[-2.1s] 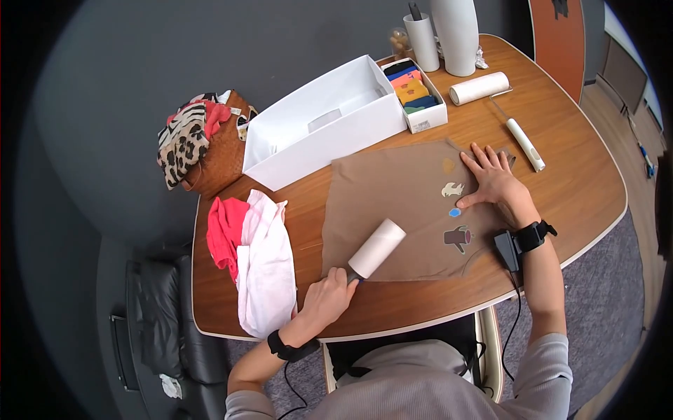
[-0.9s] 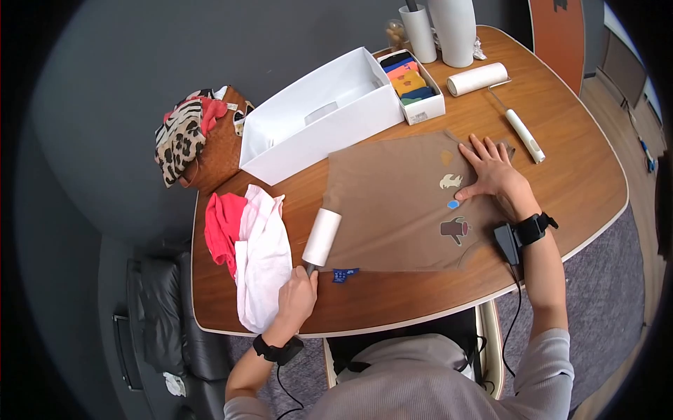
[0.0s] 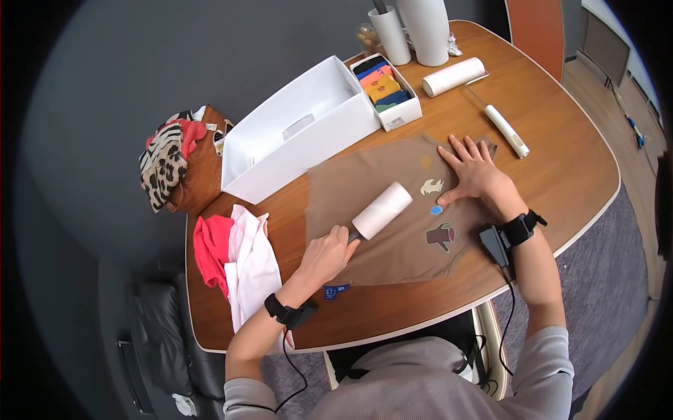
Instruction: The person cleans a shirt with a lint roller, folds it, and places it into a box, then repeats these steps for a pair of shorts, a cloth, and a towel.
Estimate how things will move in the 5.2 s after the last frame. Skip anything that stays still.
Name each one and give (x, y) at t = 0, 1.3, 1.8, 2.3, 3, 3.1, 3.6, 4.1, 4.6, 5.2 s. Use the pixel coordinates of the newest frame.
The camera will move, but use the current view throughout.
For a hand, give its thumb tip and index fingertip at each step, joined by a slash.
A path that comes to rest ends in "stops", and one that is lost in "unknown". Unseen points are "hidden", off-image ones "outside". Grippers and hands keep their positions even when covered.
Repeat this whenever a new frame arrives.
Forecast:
white lint roller with gray handle: (376, 215) (419, 226) (433, 240) (444, 237) (339, 214) (318, 209) (352, 182) (300, 188) (339, 241) (373, 208)
left hand: (357, 242)/(341, 241) (387, 244)/(376, 234) (396, 255)/(382, 243) (412, 251)/(398, 239) (326, 240)/(313, 240) (310, 237)/(299, 238) (342, 207)/(330, 209) (301, 213)/(291, 217) (327, 266)/(315, 266) (364, 237)/(350, 238)
right hand: (442, 208)/(444, 148) (459, 177)/(444, 153) (458, 177)/(444, 153) (464, 172)/(447, 154) (462, 175)/(447, 156) stops

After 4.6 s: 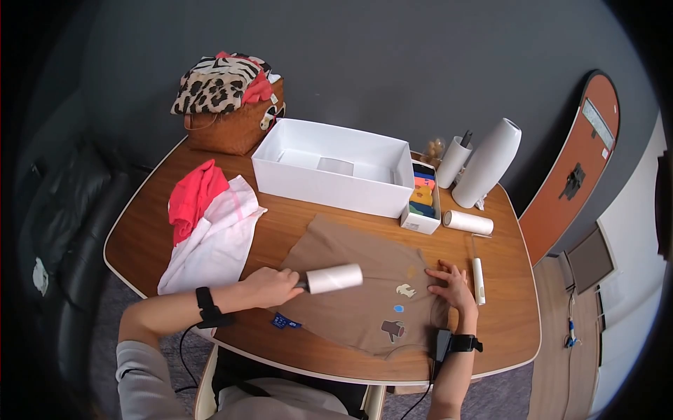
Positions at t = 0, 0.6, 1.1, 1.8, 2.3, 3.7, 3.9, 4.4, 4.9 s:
white lint roller with gray handle: (327, 279) (376, 275) (341, 240) (369, 237) (444, 246) (465, 256) stops
brown sleeveless shirt with patches: (355, 293) (355, 293) (355, 293) (355, 293) (355, 293) (356, 293) (357, 291) (350, 283) (368, 180)
left hand: (300, 291)/(287, 283) (351, 290)/(336, 283) (324, 259)/(310, 256) (347, 254)/(334, 252) (443, 263)/(435, 273) (309, 233)/(305, 225) (310, 224)/(305, 219) (308, 204)/(309, 201) (284, 135)/(285, 120)
right hand: (431, 292)/(430, 273) (431, 293)/(430, 273) (429, 293)/(429, 275) (422, 290)/(420, 272) (452, 264)/(447, 276) (432, 268)/(439, 261) (428, 274)/(435, 266) (429, 267)/(432, 268) (451, 209)/(453, 210)

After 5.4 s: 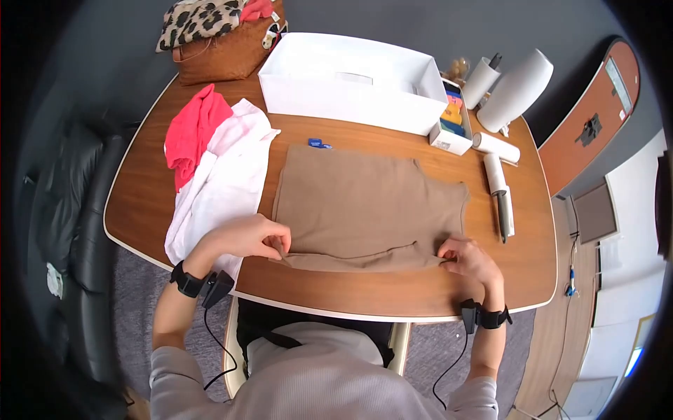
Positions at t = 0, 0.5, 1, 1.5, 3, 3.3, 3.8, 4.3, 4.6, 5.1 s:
brown sleeveless shirt with patches: (366, 210) (373, 214) (371, 219) (371, 217) (375, 216) (373, 216) (374, 215) (372, 216) (370, 217) (372, 222)
left hand: (279, 258)/(281, 250) (287, 280)/(288, 267) (287, 283)/(290, 275) (287, 264)/(284, 256) (306, 262)/(305, 248) (299, 268)/(300, 249) (297, 269)/(300, 246) (306, 182)/(306, 168) (301, 159)/(302, 146) (291, 167)/(295, 160)
right hand: (447, 264)/(447, 255) (477, 268)/(477, 257) (427, 278)/(429, 264) (428, 267)/(431, 264) (436, 265)/(444, 252) (436, 276)/(447, 254) (458, 275)/(474, 263) (450, 204)/(456, 195) (423, 175)/(423, 162) (433, 189)/(434, 182)

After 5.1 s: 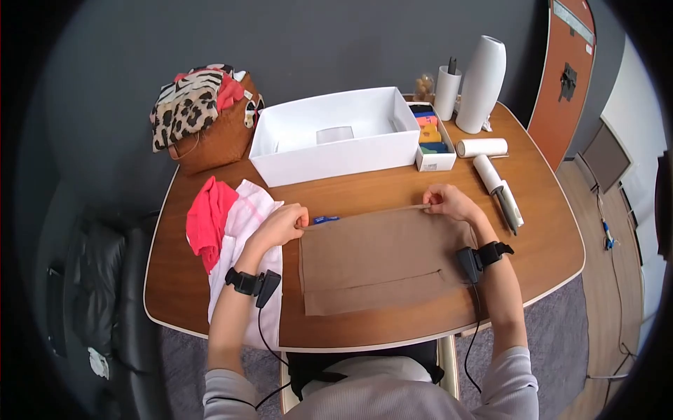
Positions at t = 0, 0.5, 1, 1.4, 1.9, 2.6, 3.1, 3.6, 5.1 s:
brown sleeveless shirt with patches: (383, 259) (384, 263) (385, 261) (383, 260) (383, 258) (398, 256) (403, 265) (404, 262) (342, 265)
left hand: (300, 232)/(301, 226) (311, 253)/(309, 246) (314, 246)/(309, 238) (307, 246)/(302, 233) (308, 248)/(303, 233) (368, 227)/(362, 219) (458, 212)/(460, 195) (461, 200)/(460, 190) (317, 285)/(320, 233)
right hand: (429, 213)/(428, 205) (448, 205)/(451, 202) (463, 198)/(471, 194) (424, 219)/(437, 211) (428, 216)/(443, 210) (484, 224)/(490, 225) (477, 259)/(488, 255) (480, 253)/(482, 247) (352, 265)/(347, 227)

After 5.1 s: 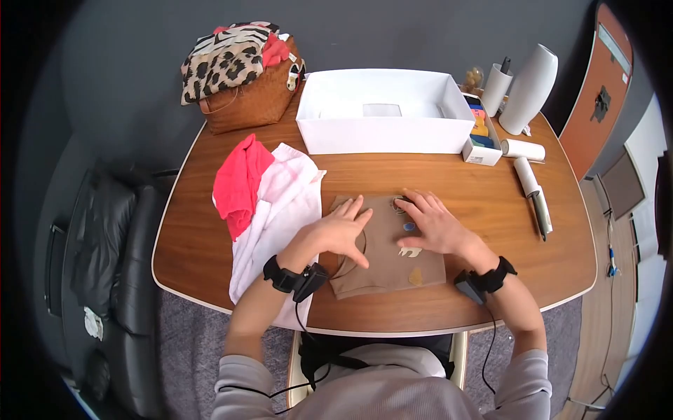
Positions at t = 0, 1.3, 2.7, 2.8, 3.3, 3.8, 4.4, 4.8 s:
brown sleeveless shirt with patches: (387, 246) (414, 227) (420, 224) (421, 223) (420, 222) (413, 220) (416, 205) (417, 206)
red shorts with white trim: (240, 181) (240, 181) (240, 181) (240, 181) (240, 181) (240, 181) (240, 181) (242, 167)
left hand: (359, 265)/(366, 209) (365, 246)/(412, 202) (386, 231)/(372, 222) (388, 230)/(374, 219) (395, 233)/(396, 206) (385, 233)/(385, 204) (363, 208)/(357, 177) (262, 175)/(231, 148)
right hand: (400, 247)/(399, 207) (438, 264)/(445, 210) (453, 239)/(456, 240) (454, 234)/(453, 237) (454, 227)/(447, 230) (450, 223)/(444, 219) (452, 203)/(449, 198) (455, 205)/(452, 201)

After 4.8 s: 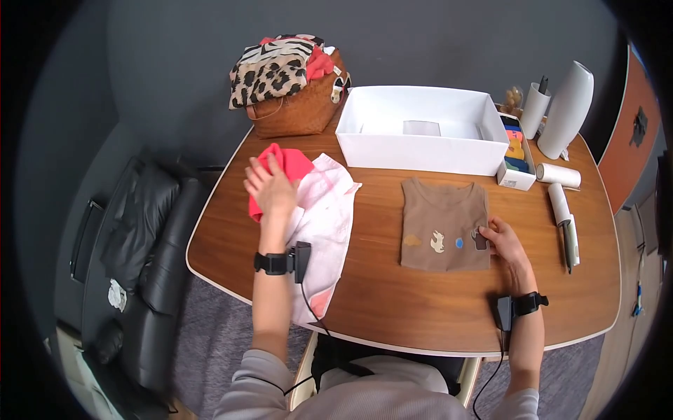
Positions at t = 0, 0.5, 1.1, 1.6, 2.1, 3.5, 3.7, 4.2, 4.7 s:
brown sleeveless shirt with patches: (445, 226) (445, 227) (444, 228) (444, 228) (444, 228) (402, 217) (403, 228) (404, 174) (414, 143)
red shorts with white trim: (282, 172) (257, 140) (495, 220) (531, 246) stops
left hand: (299, 182)/(271, 154) (244, 142)/(232, 127) (469, 193)/(472, 182) (427, 221)/(397, 206) (408, 239)/(395, 229) (372, 211)/(370, 187) (378, 229)/(372, 202) (369, 183)/(364, 140) (386, 152)/(383, 114)
right hand: (482, 228)/(480, 224) (478, 231)/(479, 222) (533, 213)/(508, 205) (543, 232)/(540, 222) (546, 239)/(563, 230) (437, 219)/(434, 206) (437, 226)/(435, 215) (445, 171)/(440, 159) (448, 144)/(447, 135)

